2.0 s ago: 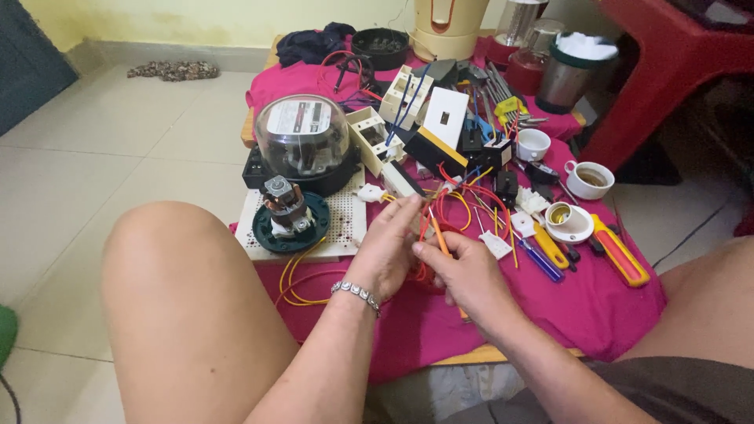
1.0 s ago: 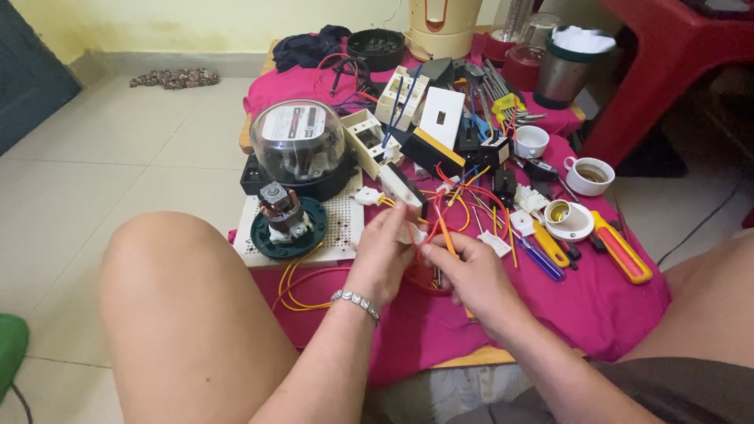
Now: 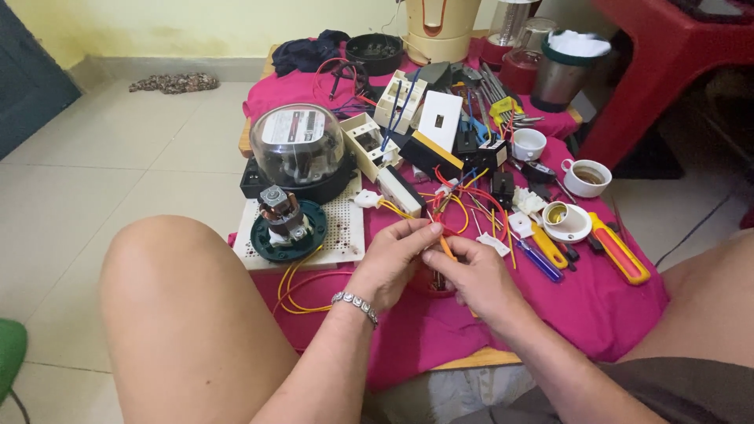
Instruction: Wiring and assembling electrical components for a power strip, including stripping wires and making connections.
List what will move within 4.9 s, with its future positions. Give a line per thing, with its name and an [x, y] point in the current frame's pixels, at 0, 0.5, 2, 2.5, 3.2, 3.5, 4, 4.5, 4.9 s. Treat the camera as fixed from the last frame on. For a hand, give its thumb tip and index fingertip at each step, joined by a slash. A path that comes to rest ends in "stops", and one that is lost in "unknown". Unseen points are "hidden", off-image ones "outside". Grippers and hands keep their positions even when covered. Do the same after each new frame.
orange tester screwdriver: [447, 249] [481, 242] [550, 230] [547, 229] [515, 282] [507, 262] stops
red wire with metal pins: [311, 277] [312, 276] [301, 275] [298, 275] [293, 272] stops
white plug housing: [423, 242] [429, 246] [522, 223] [520, 223] [520, 223] hidden hidden hidden hidden
white plug cover: [494, 245] [494, 245] [494, 245] [494, 245] [494, 245] [494, 229] [522, 192] [521, 192] [527, 194]
metal plug pin: hidden hidden hidden [444, 188] [403, 197] [407, 194] [407, 192] [406, 191] [398, 204]
left hand: [442, 223]/[436, 226] [432, 215]/[432, 220] [426, 263]/[434, 238] [405, 234]/[407, 214] [388, 231]/[386, 216] [389, 230]/[390, 216] [388, 228]/[390, 215] [381, 225]/[387, 210] [387, 230]/[389, 213]
right hand: [429, 258]/[428, 260] [447, 244]/[450, 242] [532, 228]/[535, 233] [532, 234]/[538, 233] [502, 238]/[524, 225] [489, 246]/[506, 219] [511, 204]/[534, 201] [540, 196]/[547, 187] [518, 257]/[511, 251]

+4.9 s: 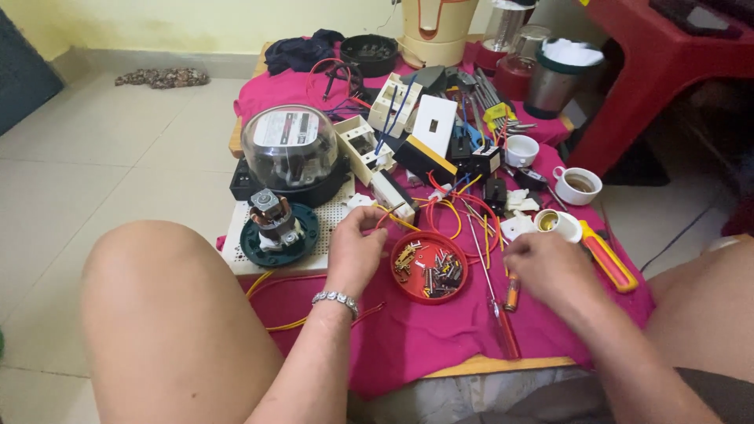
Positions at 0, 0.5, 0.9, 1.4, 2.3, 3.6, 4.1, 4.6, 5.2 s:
long red-handled screwdriver: [494, 302] [492, 293] [503, 288] [479, 284] [477, 287] [467, 290] [471, 287] [473, 288] [480, 285]
metal plug pin: [395, 210] [396, 206] [394, 205] [386, 205] [379, 197] [383, 205] [384, 203] [384, 203] [391, 205]
left hand: [384, 235]/[386, 218] [390, 218]/[388, 209] [391, 218]/[387, 205] [382, 216]/[381, 206] [377, 212]/[378, 208] [383, 213]/[391, 216] [378, 211]/[386, 215] [378, 211]/[388, 216] [384, 214]/[393, 224]
right hand: [515, 264]/[507, 258] [487, 307]/[499, 305] [502, 293]/[506, 289] [491, 292]/[474, 293] [486, 297]/[472, 288] [472, 299]/[459, 292] [476, 294]/[462, 287] [479, 297]/[465, 289] [487, 292]/[475, 285]

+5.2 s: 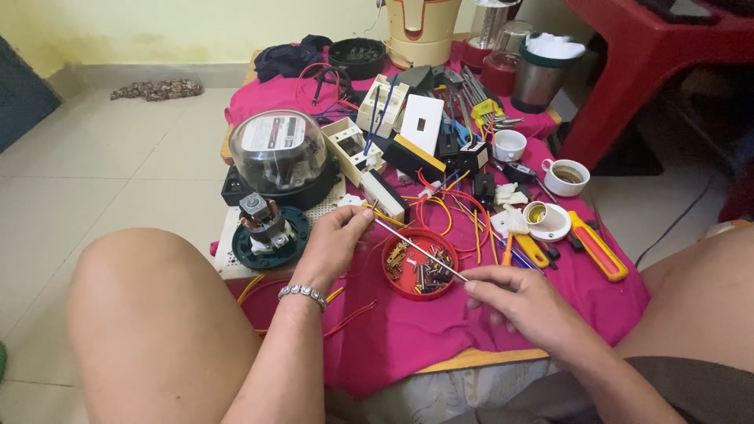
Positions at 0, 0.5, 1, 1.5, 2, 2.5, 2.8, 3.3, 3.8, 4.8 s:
metal plug pin: [375, 205] [376, 205] [376, 207] [380, 210] [382, 212] [388, 215] [392, 216] [395, 218] [398, 220] [405, 224]
left hand: [368, 214]/[377, 224] [369, 215]/[377, 223] [371, 215]/[378, 221] [372, 219]/[380, 225] [375, 220]/[381, 228] [381, 225]/[388, 227] [384, 226]/[390, 230] [386, 227]/[392, 230] [391, 228]/[396, 233] [394, 234]/[400, 238]
right hand: [473, 287]/[461, 281] [474, 288]/[462, 280] [476, 292]/[463, 278] [475, 298]/[467, 279] [472, 301]/[467, 302] [472, 294]/[470, 305] [471, 287]/[465, 299] stops

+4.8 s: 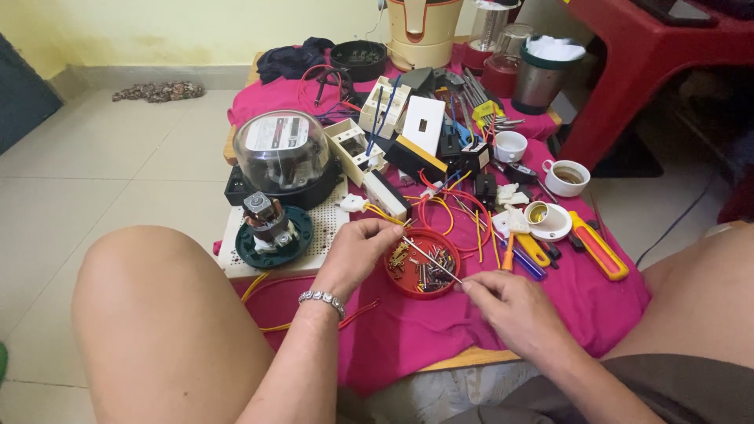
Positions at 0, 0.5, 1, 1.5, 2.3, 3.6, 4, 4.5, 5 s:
metal plug pin: [408, 223] [409, 224] [412, 223] [411, 222] [414, 226] [414, 226] [415, 226] [405, 220] [389, 213]
left hand: [397, 233]/[402, 237] [402, 234]/[405, 237] [402, 234]/[405, 234] [402, 234]/[405, 233] [405, 236]/[407, 237] [405, 237]/[407, 239] [404, 238]/[408, 238] [398, 230]/[402, 232] [382, 222]/[384, 227]

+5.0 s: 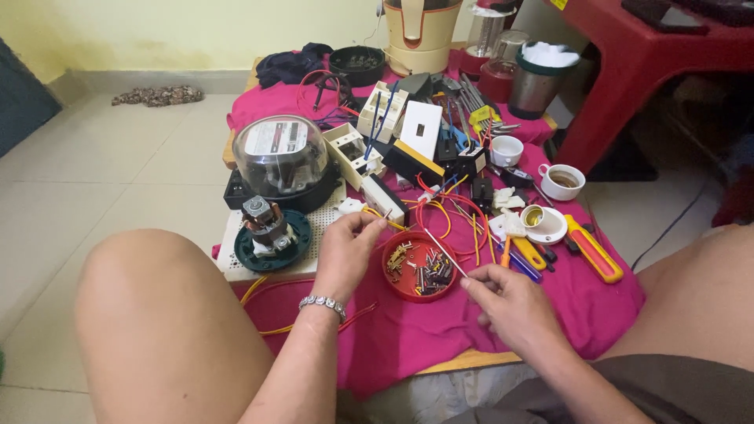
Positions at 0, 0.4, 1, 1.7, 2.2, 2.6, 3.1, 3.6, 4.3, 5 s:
metal plug pin: [388, 214] [406, 244] hidden hidden hidden hidden hidden hidden hidden hidden
left hand: [380, 224]/[382, 228] [399, 251]/[390, 248] [390, 235]/[385, 221] [377, 223]/[381, 222] [397, 227]/[392, 227] [393, 248]/[392, 236] [391, 222]/[393, 216] [384, 209]/[384, 204] [351, 191]/[374, 195] [372, 196]/[382, 210]
right hand: [468, 286]/[464, 288] [468, 284]/[466, 287] [466, 288]/[464, 292] [463, 293]/[463, 296] [465, 290]/[462, 294] [465, 290]/[461, 295] [465, 292]/[460, 287] [462, 290]/[452, 281] [463, 283]/[450, 273] [461, 299]/[446, 272]

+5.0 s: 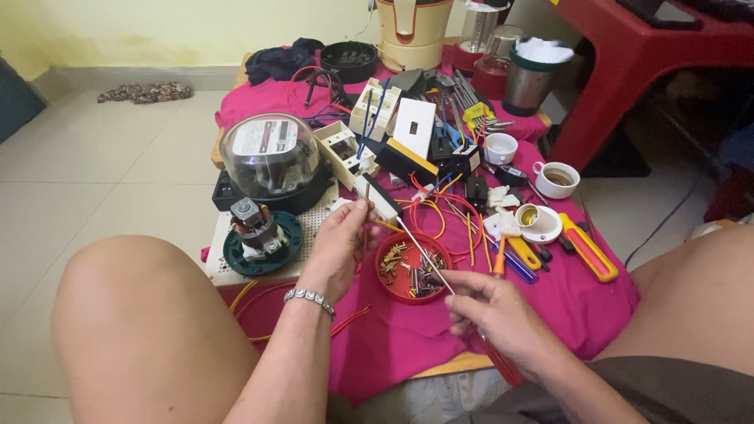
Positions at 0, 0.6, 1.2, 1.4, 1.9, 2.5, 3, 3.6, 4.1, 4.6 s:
left hand: [361, 201]/[372, 214] [361, 207]/[370, 208] [368, 209]/[378, 210] [366, 207]/[375, 210] [367, 210]/[376, 213] [371, 214]/[376, 206] [374, 216]/[381, 207] [379, 220]/[387, 216] [380, 226]/[386, 223] [381, 230]/[389, 226]
right hand: [452, 303]/[437, 276] [447, 312]/[430, 280] [448, 292]/[431, 277] [445, 297]/[429, 280] [442, 298]/[423, 286] [444, 293]/[415, 289] [452, 292]/[421, 287] [454, 294]/[423, 294] [451, 301]/[433, 298] [451, 301]/[448, 316]

